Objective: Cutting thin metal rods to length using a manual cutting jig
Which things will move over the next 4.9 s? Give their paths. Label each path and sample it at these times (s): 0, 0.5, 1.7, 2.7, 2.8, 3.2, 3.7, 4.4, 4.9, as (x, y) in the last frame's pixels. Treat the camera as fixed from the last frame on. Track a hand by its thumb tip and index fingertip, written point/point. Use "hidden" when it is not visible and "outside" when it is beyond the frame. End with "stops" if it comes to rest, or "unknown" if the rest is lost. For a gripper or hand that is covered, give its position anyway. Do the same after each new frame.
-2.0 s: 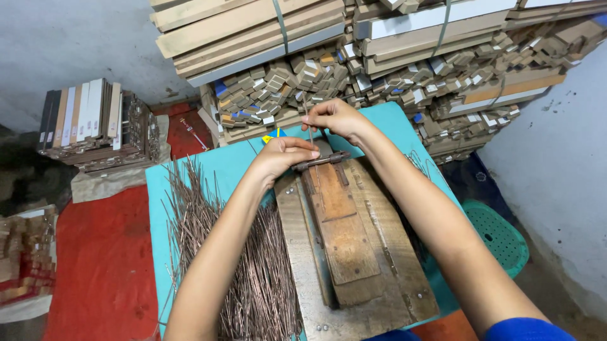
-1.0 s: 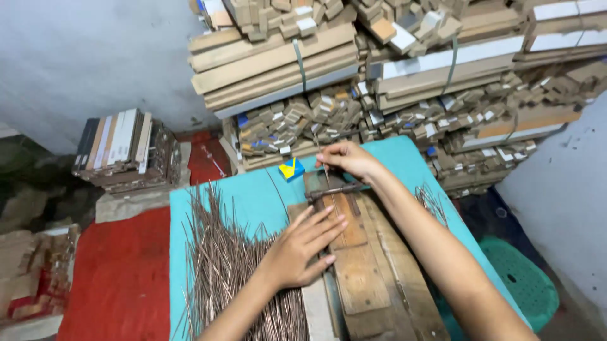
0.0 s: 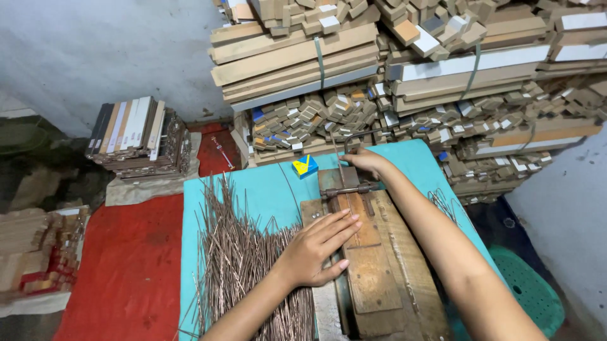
bent metal jig lever: (346, 148) (352, 105) outside (497, 317) (481, 309) (448, 305) (382, 89) (345, 155) (345, 155)
pair of thin copper rods: (341, 176) (341, 176) (341, 176) (341, 176) (341, 176) (341, 176) (341, 176) (358, 209) (345, 191)
left hand: (348, 260)/(359, 225) (347, 262)/(357, 225) (297, 228)/(274, 333) (384, 247)/(380, 220) (371, 250)/(367, 202) (371, 268)/(378, 240) (359, 244)/(364, 241) (362, 244)/(347, 202) (367, 259)/(339, 214)
right hand: (336, 156)/(351, 155) (353, 113)/(357, 108) (379, 260)/(418, 240) (403, 258)/(427, 231) (403, 253)/(410, 232) (403, 268)/(402, 258) (370, 81)/(381, 68) (342, 178)/(362, 189) (342, 150)/(354, 165)

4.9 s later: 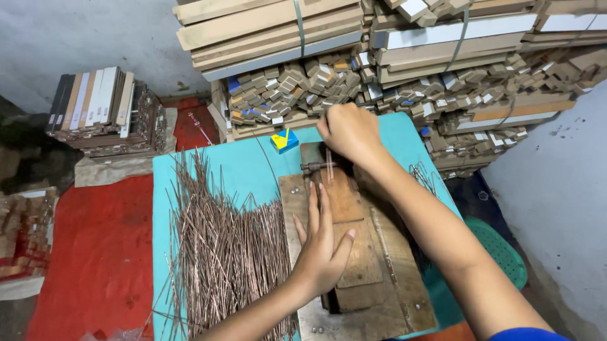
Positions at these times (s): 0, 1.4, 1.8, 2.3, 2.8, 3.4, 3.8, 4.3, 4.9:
pair of thin copper rods: hidden hidden hidden hidden hidden hidden (268, 230) (256, 199) (272, 185)
left hand: (351, 233)/(322, 188) (267, 229)/(256, 207) (264, 228)/(258, 207) (267, 227)/(256, 210) (269, 225)/(263, 212) (268, 227)/(265, 216) (274, 221)/(274, 209) (258, 179)/(258, 161) (280, 154)/(285, 133)
right hand: (327, 120)/(339, 137) (421, 205)/(429, 201) (424, 201)/(425, 199) (422, 200)/(422, 199) (414, 199)/(413, 197) (412, 200)/(412, 196) (413, 197)/(412, 195) (395, 187)/(392, 184) (273, 223)/(251, 206)

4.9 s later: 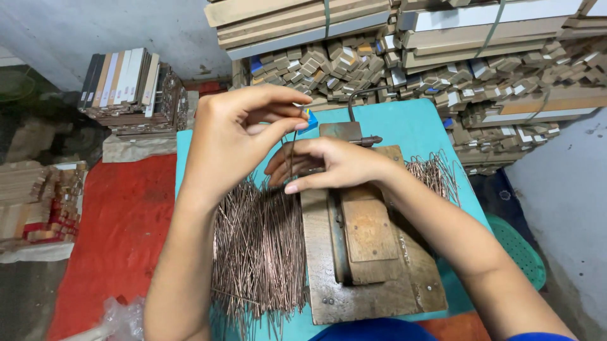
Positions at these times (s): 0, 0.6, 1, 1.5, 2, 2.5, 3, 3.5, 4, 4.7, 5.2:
pair of thin copper rods: (293, 152) (352, 125) (374, 121) (377, 126) (379, 128) (376, 137) (383, 136) (383, 134) (388, 127) (376, 131) (382, 129)
left hand: (302, 122)/(308, 100) (379, 87)/(360, 5) (403, 98)/(418, 88) (404, 99)/(420, 89) (409, 110)/(426, 91) (404, 121)/(413, 103) (411, 123)/(422, 108) (415, 119)/(427, 104) (416, 115)/(427, 100) (403, 114)/(413, 100) (409, 110)/(419, 95)
right hand: (290, 192)/(270, 176) (342, 141)/(334, 143) (371, 132)/(361, 136) (364, 145)/(353, 149) (359, 155)/(353, 158) (361, 159)/(358, 155) (369, 158)/(367, 155) (368, 157)/(366, 153) (369, 151)/(368, 147) (363, 156)/(361, 149) (369, 153)/(367, 147)

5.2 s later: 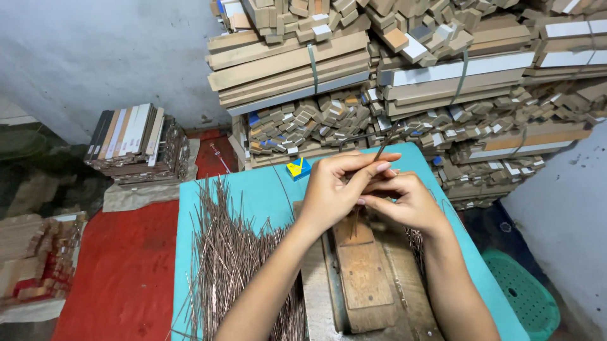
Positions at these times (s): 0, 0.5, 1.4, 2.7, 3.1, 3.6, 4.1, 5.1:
pair of thin copper rods: (368, 180) (364, 180) (387, 176) (353, 171) (365, 131) (365, 134) (359, 128) (352, 132)
left hand: (388, 166)/(395, 153) (382, 166)/(386, 149) (382, 180)/(389, 170) (343, 158)/(350, 166) (354, 198)/(353, 184) (346, 193)/(346, 182) (349, 193)/(349, 186) (346, 196)/(346, 187)
right hand: (359, 201)/(357, 195) (358, 199)/(356, 192) (369, 204)/(367, 200) (349, 167)/(350, 167) (360, 137)/(362, 137) (359, 136)/(361, 136) (354, 139)/(354, 138) (346, 135)/(346, 132)

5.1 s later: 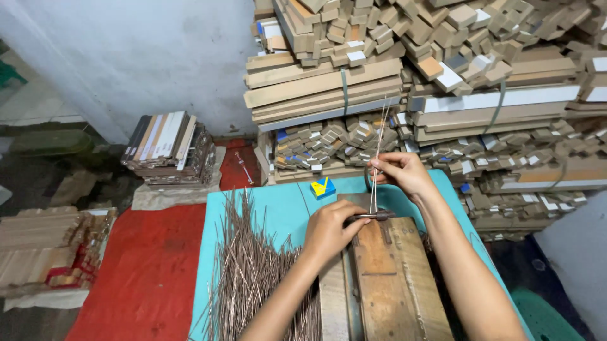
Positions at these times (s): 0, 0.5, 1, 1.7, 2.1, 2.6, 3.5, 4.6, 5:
pair of thin copper rods: (377, 158) (387, 157) (377, 154) (372, 153) (365, 166) (357, 185) (353, 205) (364, 207) (364, 210)
left hand: (368, 222)/(368, 214) (367, 222)/(366, 208) (368, 203)/(368, 197) (375, 206)/(370, 197) (368, 205)/(366, 203) (367, 243)/(376, 229) (365, 286)/(379, 259) (364, 282)/(378, 260) (366, 288)/(380, 262)
right hand: (372, 160)/(371, 157) (376, 160)/(375, 157) (370, 157)/(368, 154) (367, 163)/(365, 160) (364, 168)/(362, 166) (358, 183)/(357, 182) (362, 208)/(358, 209) (356, 194)/(357, 203) (356, 193)/(358, 204)

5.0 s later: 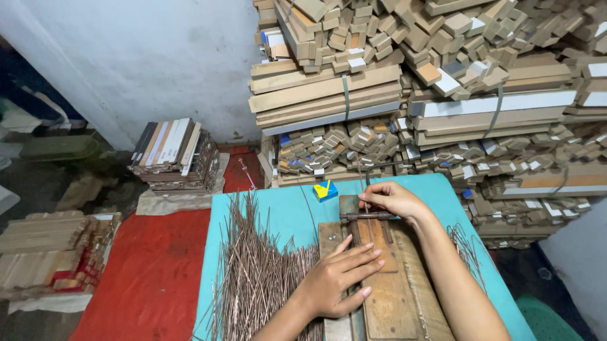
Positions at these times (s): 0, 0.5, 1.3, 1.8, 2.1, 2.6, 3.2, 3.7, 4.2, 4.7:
bent metal jig lever: (368, 177) (368, 177) (372, 156) (376, 145) (377, 143) (385, 131) (413, 143) (456, 231) (459, 292) (417, 151)
left hand: (368, 288)/(382, 262) (372, 298)/(383, 265) (376, 302)/(385, 266) stops
right hand: (358, 196)/(360, 207) (380, 182)/(387, 192) (362, 165)/(366, 174) (369, 159)/(376, 156) (373, 155)/(376, 152) (379, 139)/(384, 128) (402, 141)/(417, 123) (425, 223)/(444, 211) (436, 277)/(444, 270) (422, 141)/(416, 139)

